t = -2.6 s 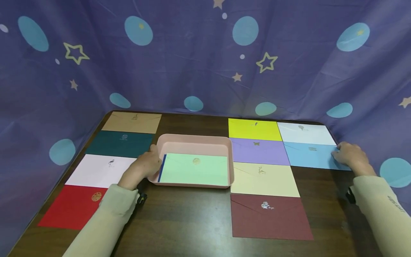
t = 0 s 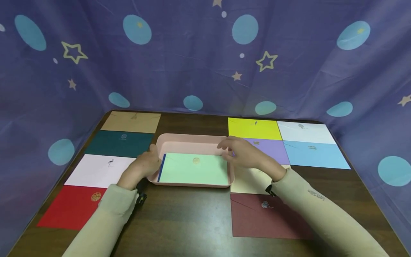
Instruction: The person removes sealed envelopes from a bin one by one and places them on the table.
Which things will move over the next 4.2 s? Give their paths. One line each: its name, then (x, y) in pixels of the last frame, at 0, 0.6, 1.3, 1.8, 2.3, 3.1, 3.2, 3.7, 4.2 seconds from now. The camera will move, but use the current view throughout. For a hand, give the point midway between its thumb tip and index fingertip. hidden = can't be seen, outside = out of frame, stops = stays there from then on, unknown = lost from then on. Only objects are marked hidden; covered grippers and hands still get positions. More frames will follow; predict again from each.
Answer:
light green envelope: (195, 169) (195, 169) (193, 169) (193, 167) (193, 167) (192, 167) (192, 167) (192, 166) (199, 162)
right hand: (217, 151) (212, 159) (211, 158) (211, 153) (210, 154) (214, 158) (214, 159) (217, 160) (219, 152)

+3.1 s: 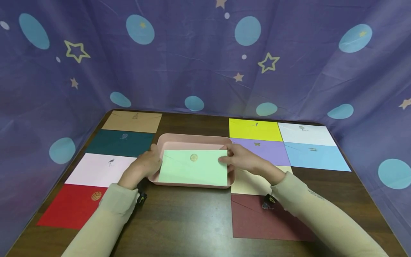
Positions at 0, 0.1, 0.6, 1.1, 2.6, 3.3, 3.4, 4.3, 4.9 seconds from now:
light green envelope: (193, 167) (193, 167) (193, 166) (200, 162) (230, 149) (287, 146) (294, 147) (334, 166) (339, 173)
right hand: (215, 158) (215, 159) (219, 160) (221, 152) (262, 144) (316, 142) (324, 143) (359, 151) (360, 159)

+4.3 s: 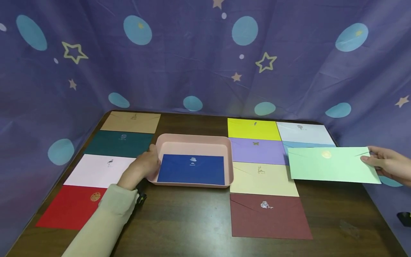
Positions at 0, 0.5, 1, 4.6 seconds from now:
light green envelope: (331, 164) (337, 172) (336, 179) hidden
right hand: (357, 149) (357, 158) (354, 166) unknown

